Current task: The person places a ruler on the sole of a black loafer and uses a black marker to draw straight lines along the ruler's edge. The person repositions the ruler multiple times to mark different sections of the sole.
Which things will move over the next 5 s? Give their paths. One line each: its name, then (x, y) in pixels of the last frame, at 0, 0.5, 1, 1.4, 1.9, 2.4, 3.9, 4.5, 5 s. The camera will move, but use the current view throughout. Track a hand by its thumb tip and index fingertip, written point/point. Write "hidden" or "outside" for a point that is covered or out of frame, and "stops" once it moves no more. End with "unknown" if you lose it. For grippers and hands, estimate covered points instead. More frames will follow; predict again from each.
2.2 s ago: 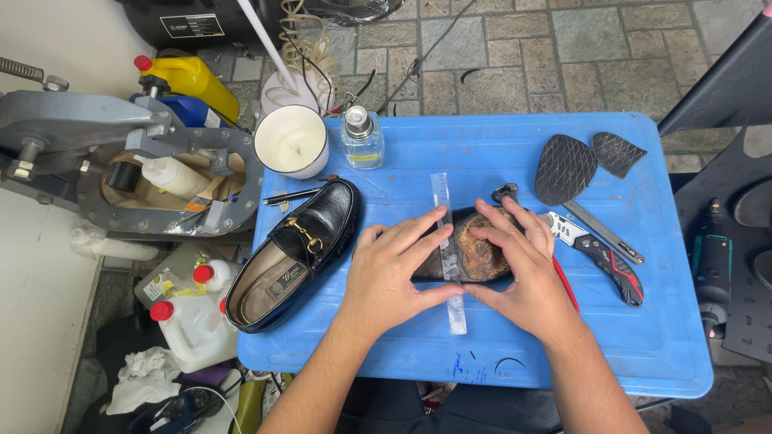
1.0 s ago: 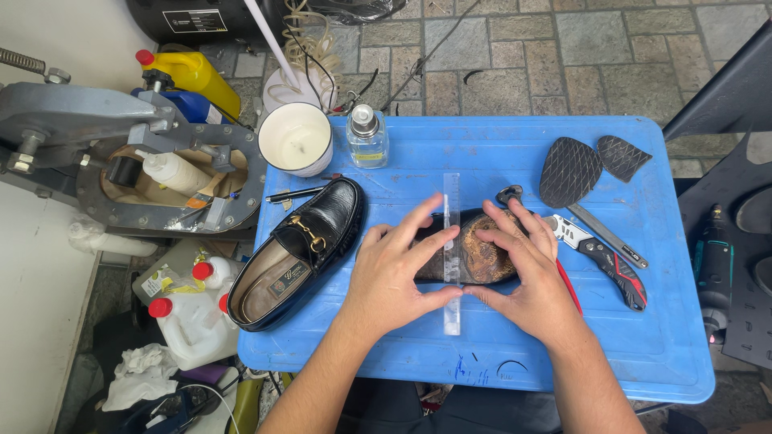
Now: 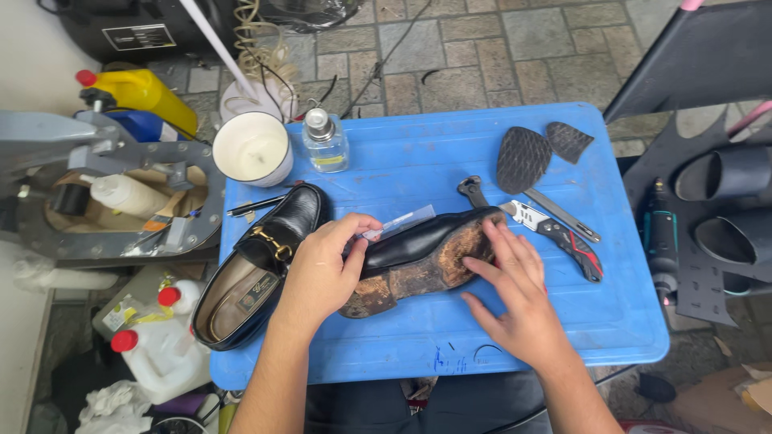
black loafer with worn brown sole: (420, 260) (428, 265) (391, 291) (419, 292) (435, 311) (454, 300) (419, 280) (423, 294) (426, 299)
clear plastic ruler: (388, 228) (398, 221) (391, 241) (385, 258) (385, 258) (385, 258) (385, 258) (385, 258) (379, 270)
black marker: (257, 206) (257, 206) (257, 206) (257, 206) (257, 206) (308, 216) (498, 265) (475, 301) (479, 306)
small black marker cap: hidden hidden hidden hidden hidden hidden (422, 225) (395, 214) (395, 214)
left hand: (365, 240)/(373, 225) (394, 296)/(381, 240) (360, 321)/(357, 285) (408, 325)/(393, 262) (365, 278)/(366, 265) (303, 224)/(291, 213) (429, 236)/(421, 224) (372, 223)/(371, 210) (385, 270)/(379, 258)
right hand: (464, 298)/(467, 260) (562, 211)/(564, 195) (568, 220)/(568, 204) (454, 326)/(460, 268) (476, 326)/(455, 280) (488, 342)/(483, 272) (506, 259)/(490, 251) (454, 329)/(482, 297) (451, 338)/(484, 300)

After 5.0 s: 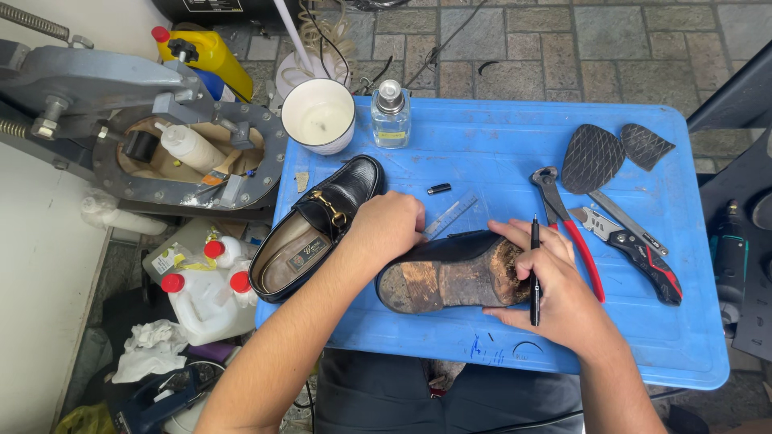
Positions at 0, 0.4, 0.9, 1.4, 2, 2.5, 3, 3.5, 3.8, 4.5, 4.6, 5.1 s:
black loafer with worn brown sole: (464, 272) (463, 272) (468, 251) (461, 250) (449, 235) stops
clear plastic ruler: (434, 225) (429, 230) (440, 245) (462, 331) (439, 253) (427, 239) (428, 241) (422, 240) stops
black marker: (534, 271) (534, 272) (530, 262) (529, 261) (519, 217) (501, 190) (491, 190) (497, 187) (493, 209) (458, 201) (454, 205) (443, 209)
left hand: (421, 243)/(416, 231) (418, 238)/(420, 222) (429, 286)/(426, 267) (478, 323)/(462, 319) (420, 286)/(428, 276) (438, 299)/(435, 297) (447, 291)/(451, 283) (437, 276)/(440, 278) (435, 274)/(440, 275) stops
right hand: (485, 314)/(526, 279) (484, 313)/(525, 276) (477, 292)/(523, 263) (481, 295)/(526, 262) (483, 218)/(515, 216) (469, 196)/(501, 186) (459, 196)/(496, 183) (489, 184)/(495, 170) (479, 199)/(488, 186) (448, 229)/(454, 226) (444, 230)/(455, 231) (435, 235)/(449, 233)

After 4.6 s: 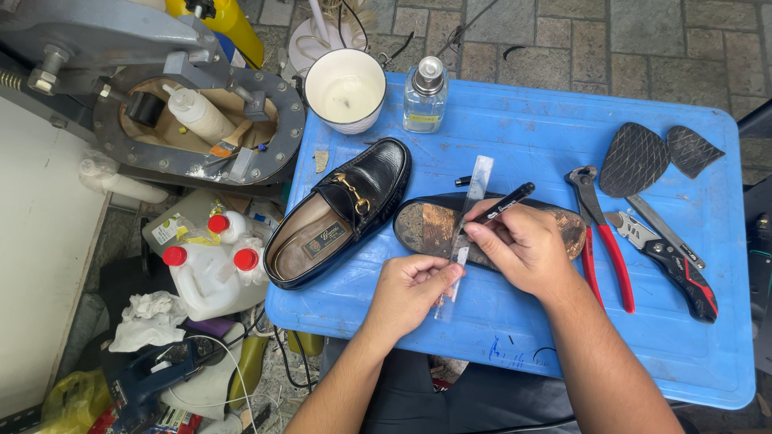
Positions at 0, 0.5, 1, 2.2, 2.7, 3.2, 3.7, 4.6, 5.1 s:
black loafer with worn brown sole: (486, 231) (486, 231) (486, 231) (493, 236) (496, 233) (498, 229) stops
clear plastic ruler: (464, 237) (462, 239) (463, 240) (531, 234) (542, 262) stops
black marker: (498, 207) (485, 210) (483, 211) (556, 243) (559, 266) (559, 270) (565, 277) (554, 290) (554, 291)
left hand: (458, 271)/(460, 271) (458, 271)/(461, 270) (458, 272)/(460, 271) (453, 279)/(449, 229) (466, 271)/(452, 231) (486, 249)/(449, 224) stops
right hand: (471, 229)/(482, 230) (460, 234)/(475, 233) (460, 234)/(478, 235) (505, 228)/(529, 221) (514, 246)/(542, 241) (512, 246)/(543, 245) (529, 248)/(545, 250) (511, 269)/(527, 259) (513, 270)/(530, 261)

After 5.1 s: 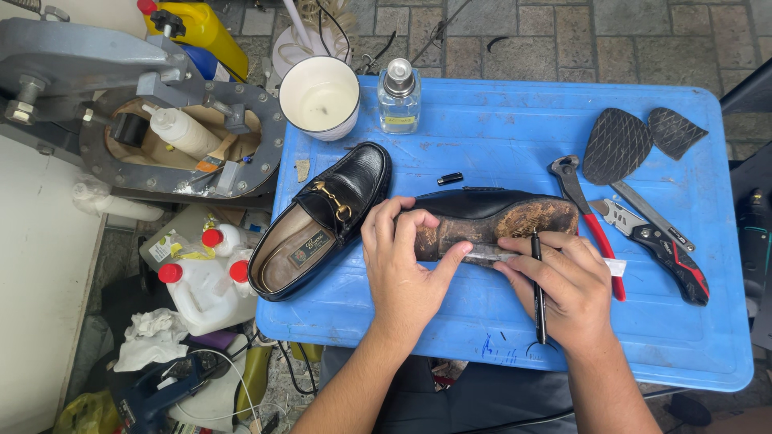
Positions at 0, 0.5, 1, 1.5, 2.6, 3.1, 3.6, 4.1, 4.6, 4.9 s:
black marker: (538, 287) (597, 289) (579, 260) (566, 259) (559, 247) stops
right hand: (497, 268)/(511, 258) (566, 272)/(542, 252) (525, 255)/(521, 237) (513, 256)/(512, 236) (508, 248)/(506, 232) stops

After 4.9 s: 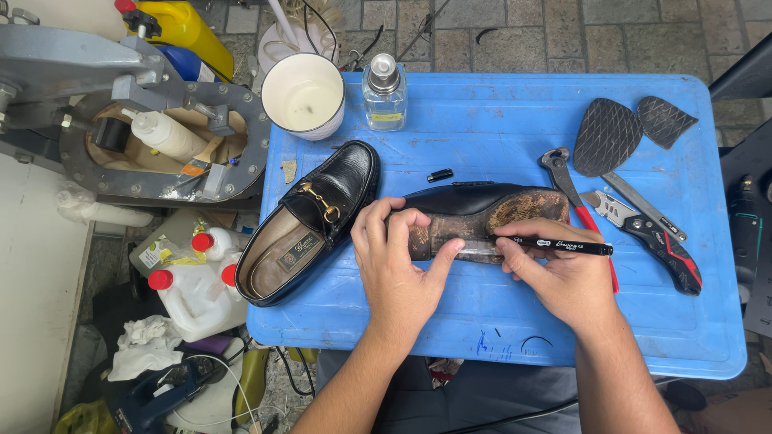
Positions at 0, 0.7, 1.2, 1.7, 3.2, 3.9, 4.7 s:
clear plastic ruler: (513, 250) (512, 250) (514, 252) (515, 253) (528, 240) stops
black marker: (552, 244) (552, 244) (552, 244) (567, 280) (528, 280) stops
right hand: (502, 247)/(500, 230) (502, 247)/(500, 230) (502, 247)/(500, 230) (525, 258)/(523, 238) (517, 252)/(507, 241) (504, 250)/(507, 241) (504, 251)/(507, 240)

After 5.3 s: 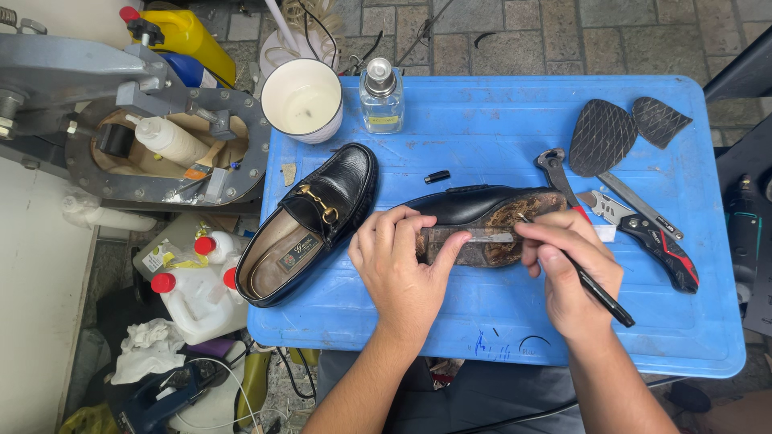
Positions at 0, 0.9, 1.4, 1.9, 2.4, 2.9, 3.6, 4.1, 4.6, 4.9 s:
black marker: (579, 274) (565, 244) (556, 238) (551, 240) (549, 240) (547, 240) (548, 241) (554, 266) (559, 276) (566, 269)
right hand: (542, 247)/(526, 223) (512, 239)/(507, 220) (507, 240)/(502, 220) (503, 239)/(500, 219) (502, 240)/(500, 219) (501, 241)/(499, 221) (501, 240)/(500, 221) (512, 244)/(509, 224) (511, 253)/(520, 239) (515, 251)/(526, 232)

